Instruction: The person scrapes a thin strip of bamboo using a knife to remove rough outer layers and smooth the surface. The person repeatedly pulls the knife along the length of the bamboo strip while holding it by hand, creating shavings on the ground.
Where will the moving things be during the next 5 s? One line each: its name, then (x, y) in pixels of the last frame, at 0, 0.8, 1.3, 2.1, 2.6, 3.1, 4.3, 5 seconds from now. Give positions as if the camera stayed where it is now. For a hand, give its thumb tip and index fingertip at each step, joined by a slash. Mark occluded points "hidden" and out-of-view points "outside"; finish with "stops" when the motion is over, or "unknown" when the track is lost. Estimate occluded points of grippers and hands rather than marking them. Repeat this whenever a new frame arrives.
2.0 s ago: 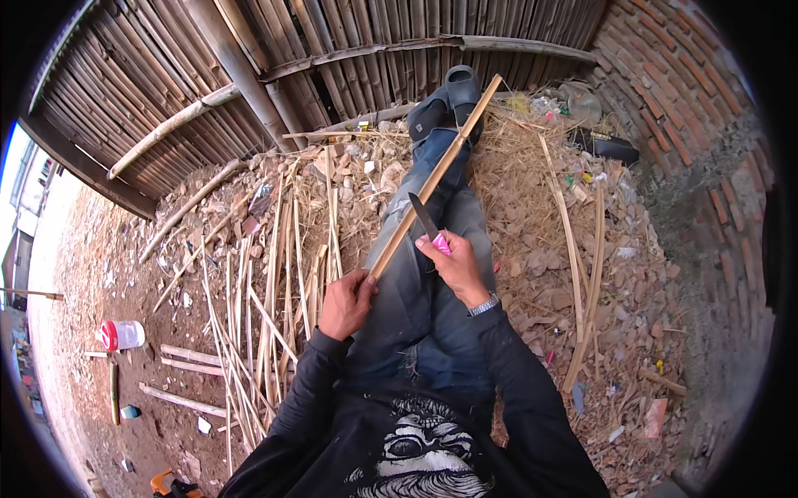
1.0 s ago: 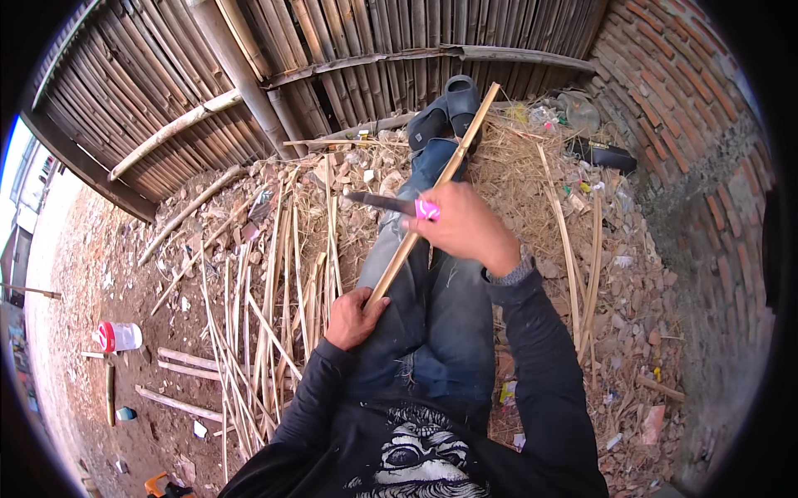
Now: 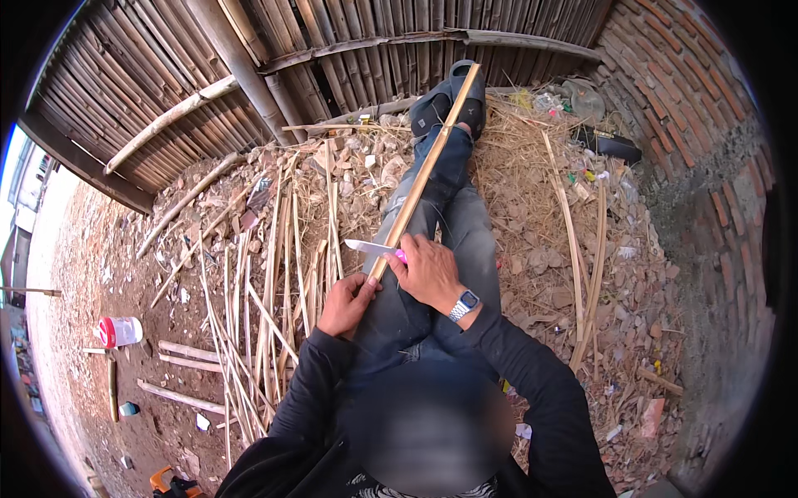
long thin bamboo strip: (423, 178) (421, 178) (423, 169) (386, 153) (407, 188) (426, 247) (443, 194) (433, 197)
knife with pink handle: (390, 251) (390, 266) (412, 252) (433, 229) (564, 203) (634, 223) (447, 216) (410, 236)
left hand: (375, 281)/(376, 289) (376, 283)/(376, 292) (375, 284)/(378, 291) (359, 270)/(362, 278) (318, 296)/(315, 311) (299, 334)/(294, 348) (370, 290)/(365, 293) (360, 298)/(359, 295)
right hand: (387, 253)/(407, 248) (388, 274)/(408, 272) (388, 264)/(404, 270) (413, 236)/(411, 252) (578, 172)/(567, 174) (638, 205)/(629, 206) (455, 217)/(460, 233) (417, 238)/(427, 247)

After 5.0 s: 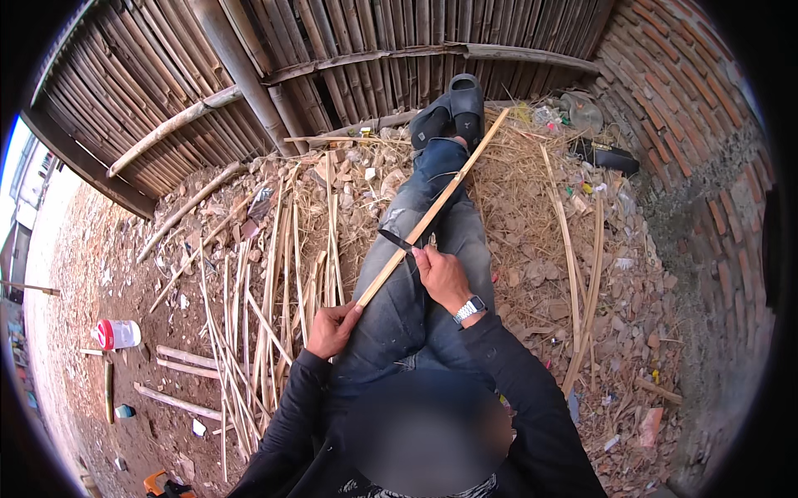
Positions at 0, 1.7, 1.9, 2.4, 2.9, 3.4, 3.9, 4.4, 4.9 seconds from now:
long thin bamboo strip: (433, 210) (428, 201) (427, 206) (426, 198) (419, 212) (422, 200) (419, 204) (392, 172) (221, 268)
knife with pink handle: (409, 248) (393, 275) (445, 192) (396, 271) (446, 205) (404, 255) (404, 234) (405, 265) (420, 220)
left hand: (358, 308)/(358, 306) (364, 308)/(357, 303) (363, 313)/(355, 306) (362, 307)/(358, 301) (354, 323)/(345, 317) (356, 312)/(348, 305) (357, 315)/(350, 310) (344, 295)/(348, 302) (313, 240)/(320, 232)
right hand: (416, 250)/(426, 259) (406, 267)/(417, 282) (450, 190)/(456, 207) (403, 271)/(416, 284) (448, 205)/(450, 220) (412, 253)/(423, 267) (412, 235)/(421, 250) (412, 267)/(417, 295) (389, 248)/(405, 215)

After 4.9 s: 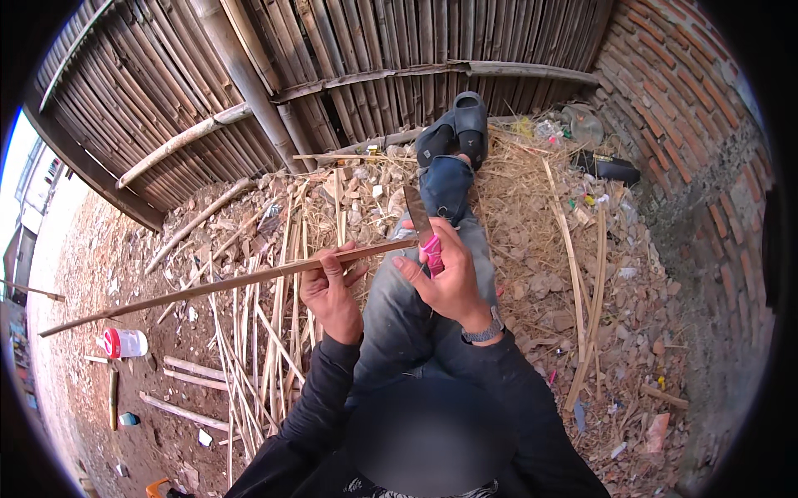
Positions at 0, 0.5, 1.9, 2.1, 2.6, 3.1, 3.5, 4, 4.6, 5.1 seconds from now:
long thin bamboo strip: (237, 281) (307, 305) (378, 313) (367, 323) (375, 319) (361, 329) (355, 329) (361, 326) (357, 328) (373, 307)
knife with pink handle: (426, 237) (455, 252) (427, 281) (465, 247) (404, 298) (439, 266) (482, 239) (459, 207) (450, 234) (517, 212)
left hand: (326, 256)/(332, 248) (376, 323)/(372, 305) (370, 326)/(358, 330) (355, 342)/(343, 346) (359, 344)/(349, 346) (338, 356)/(329, 360) (333, 362)/(325, 367) (332, 360)/(326, 363) (329, 356)/(322, 359) (349, 341)/(347, 353)
right hand: (397, 264)/(413, 233) (452, 265)/(463, 264) (425, 287)/(440, 291) (463, 254)/(476, 262) (405, 307)/(425, 306) (433, 272)/(449, 275) (472, 241)/(479, 250) (449, 230)/(463, 217) (461, 242)/(460, 237) (509, 212)/(514, 215)

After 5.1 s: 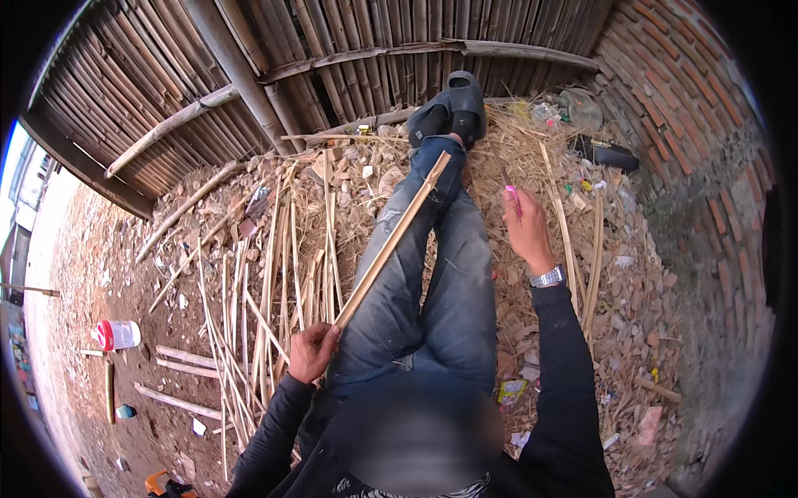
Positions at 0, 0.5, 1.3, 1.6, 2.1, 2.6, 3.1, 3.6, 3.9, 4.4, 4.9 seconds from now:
long thin bamboo strip: (360, 293) (367, 280) (422, 214) (416, 218) (389, 272) (409, 221) (404, 239) (389, 259) (386, 261) (380, 271) (380, 268)
knife with pink handle: (511, 194) (432, 231) (390, 281) (382, 288) (470, 200) (398, 273) (409, 267) (417, 243) (404, 257) (453, 179) (426, 210)
left hand: (336, 328)/(334, 341) (318, 367)/(309, 359) (363, 301)/(364, 312) (352, 312)/(349, 328) (308, 382)/(309, 394) (347, 326)/(346, 335) (339, 353)/(339, 358) (317, 371)/(324, 384) (306, 372)/(308, 389) (290, 381)/(292, 396) (293, 376)/(292, 390)
right hand: (503, 194)/(507, 197) (427, 240)/(429, 241) (386, 287)/(402, 294) (378, 294)/(400, 296) (469, 203)/(477, 218) (392, 277)/(413, 285) (403, 270)/(425, 277) (412, 246)/(432, 256) (401, 265)/(423, 265) (458, 178)/(459, 195) (429, 205)/(436, 219)

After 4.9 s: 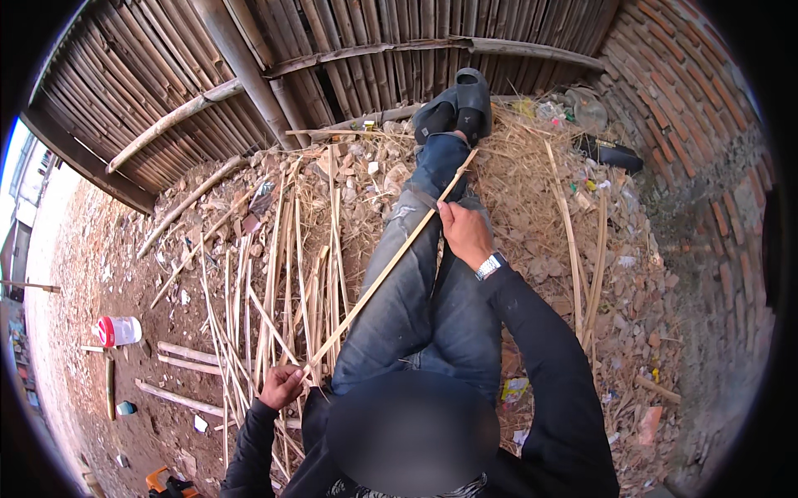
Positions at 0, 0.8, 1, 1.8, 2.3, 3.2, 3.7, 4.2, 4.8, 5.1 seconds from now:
long thin bamboo strip: (390, 265) (398, 257) (401, 254) (427, 211) (420, 191) (448, 189) (394, 154) (438, 184) (434, 207) (437, 202)
knife with pink handle: (439, 208) (460, 191) (403, 262) (395, 291) (412, 259) (395, 284) (560, 212) (466, 227) (417, 250) (407, 276)
left hand: (300, 372)/(298, 387) (305, 366)/(296, 381) (315, 357)/(309, 375) (359, 304)/(370, 318) (363, 301)/(364, 309) (381, 295)/(379, 297) (347, 279)/(346, 278) (367, 297)/(362, 293) (367, 308)/(360, 302) (374, 299)/(367, 291)
right hand: (442, 204)/(449, 217) (463, 188)/(463, 204) (411, 258)/(420, 269) (404, 292)/(412, 305) (398, 268)/(416, 279) (401, 287)/(407, 290) (546, 205)/(543, 219) (472, 223)/(474, 240) (418, 253)/(429, 271) (407, 280)/(420, 298)

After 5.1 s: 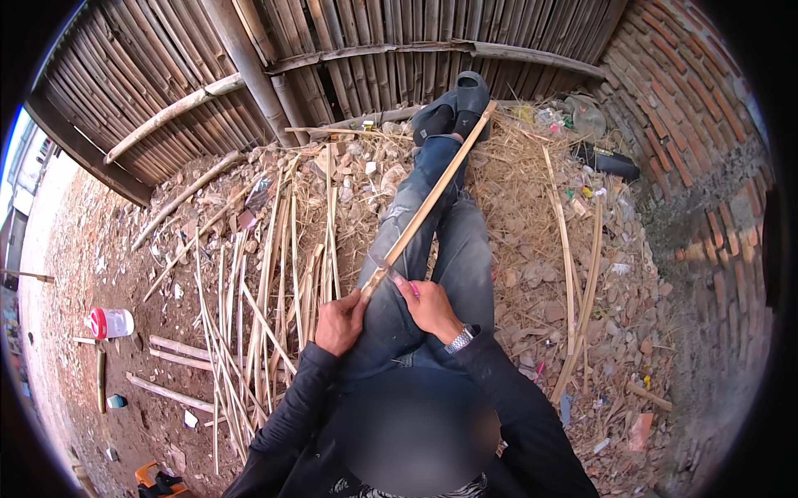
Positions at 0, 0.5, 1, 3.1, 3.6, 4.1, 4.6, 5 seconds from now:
long thin bamboo strip: (429, 203) (440, 199) (423, 195) (447, 200) (432, 226) (389, 261) (412, 221) (421, 222)
knife with pink handle: (398, 276) (405, 264) (362, 317) (434, 238) (459, 213) (474, 194) (411, 242) (421, 249)
left hand: (365, 298)/(358, 291) (367, 306)/(360, 295) (363, 296)/(356, 290) (362, 304)/(355, 292) (332, 332)/(327, 319) (285, 360)/(283, 350) (320, 327)/(319, 317) (337, 323)/(338, 320)
right hand: (398, 280)/(411, 298) (387, 275)/(407, 282) (362, 324)/(374, 323) (416, 242)/(428, 247) (445, 216)/(452, 229) (476, 195)/(476, 209) (413, 242)/(422, 258) (422, 248)/(433, 264)

